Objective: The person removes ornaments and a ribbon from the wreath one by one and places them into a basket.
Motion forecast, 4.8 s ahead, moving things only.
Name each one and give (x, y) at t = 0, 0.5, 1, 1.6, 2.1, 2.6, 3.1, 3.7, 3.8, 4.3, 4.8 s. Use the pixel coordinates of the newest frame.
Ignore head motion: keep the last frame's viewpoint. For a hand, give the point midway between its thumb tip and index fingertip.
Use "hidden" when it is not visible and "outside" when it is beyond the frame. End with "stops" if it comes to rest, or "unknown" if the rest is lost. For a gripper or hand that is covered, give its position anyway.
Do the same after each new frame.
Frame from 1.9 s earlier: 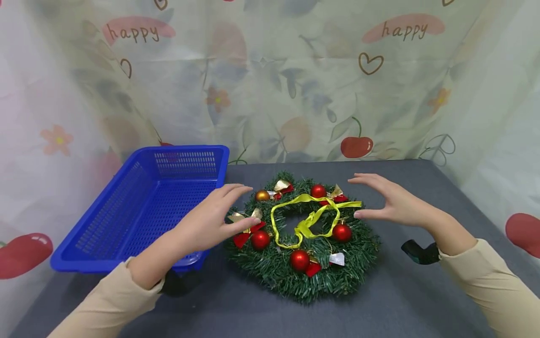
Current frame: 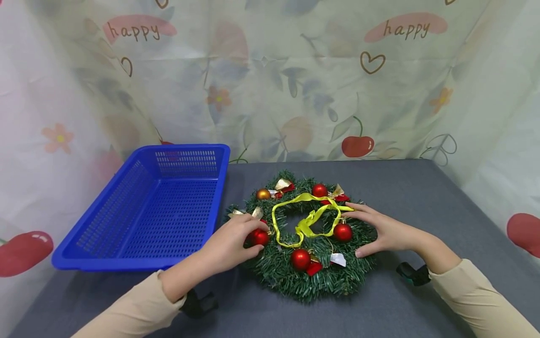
red ball ornament: (261, 238) (255, 232) (245, 222) (237, 210) (226, 195) (212, 187) (204, 181) (195, 175) (194, 175) (193, 177) (194, 183)
left hand: (267, 236) (262, 231) (253, 222) (245, 212) (234, 196) (219, 186) (209, 180) (201, 174) (200, 174) (199, 177) (200, 182)

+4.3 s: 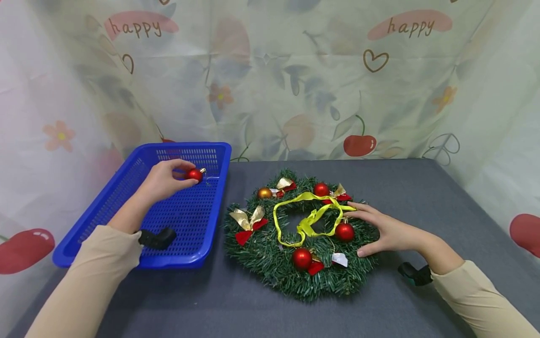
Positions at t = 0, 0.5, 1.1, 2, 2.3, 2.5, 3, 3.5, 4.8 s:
red ball ornament: (194, 176) (195, 181) (198, 189) (175, 216) stops
left hand: (200, 175) (201, 181) (202, 187) (216, 181) (235, 189) (249, 200) (281, 241) (302, 257) (302, 259)

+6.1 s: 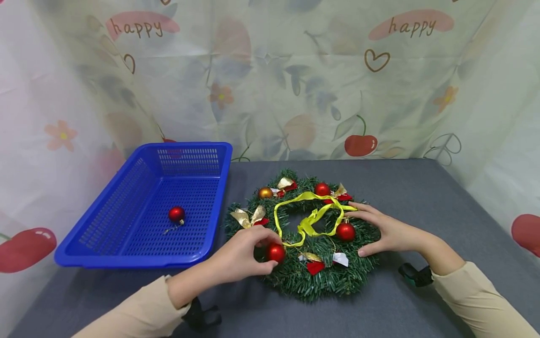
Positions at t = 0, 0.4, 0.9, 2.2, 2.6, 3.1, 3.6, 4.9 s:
red ball ornament: (276, 253) (269, 248) (264, 242) (258, 216) (253, 209) (241, 197) (227, 186) (204, 175)
left hand: (279, 252) (273, 247) (268, 241) (263, 216) (258, 209) (245, 196) (231, 186) (208, 175)

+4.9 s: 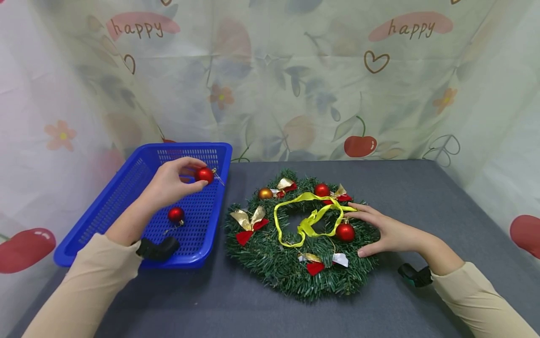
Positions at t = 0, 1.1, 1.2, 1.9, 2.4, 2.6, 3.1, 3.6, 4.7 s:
red ball ornament: (204, 176) (193, 180) (193, 181) (195, 191) (195, 197) (203, 221) stops
left hand: (208, 175) (198, 178) (198, 180) (200, 190) (200, 194) (199, 194) (205, 187) (224, 181) (273, 184)

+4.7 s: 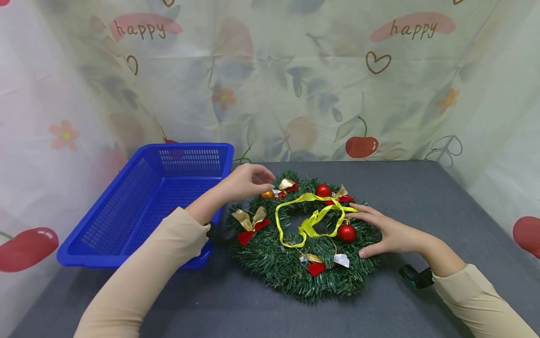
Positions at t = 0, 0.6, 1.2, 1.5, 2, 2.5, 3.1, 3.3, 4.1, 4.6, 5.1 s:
gold ball ornament: (267, 194) (268, 194) (268, 194) (268, 194) (267, 191) (265, 191) (260, 196) (258, 196) (250, 194) (244, 189) (237, 185)
left hand: (274, 184) (273, 189) (270, 192) (270, 193) (270, 190) (268, 189) (264, 194) (261, 195) (253, 191) (247, 187) (239, 183)

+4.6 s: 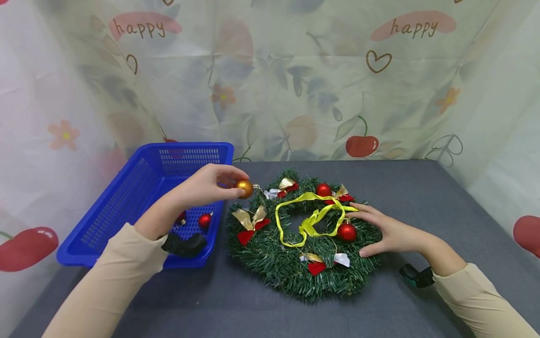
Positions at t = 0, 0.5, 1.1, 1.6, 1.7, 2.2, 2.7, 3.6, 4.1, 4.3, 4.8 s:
gold ball ornament: (244, 189) (237, 184) (219, 180) (205, 178) (202, 178) (196, 181) (199, 189) (207, 205) (209, 202) (209, 202) hidden
left hand: (247, 187) (239, 182) (223, 177) (209, 175) (207, 175) (201, 178) (203, 188) (208, 198) (209, 188) (215, 183) (248, 192)

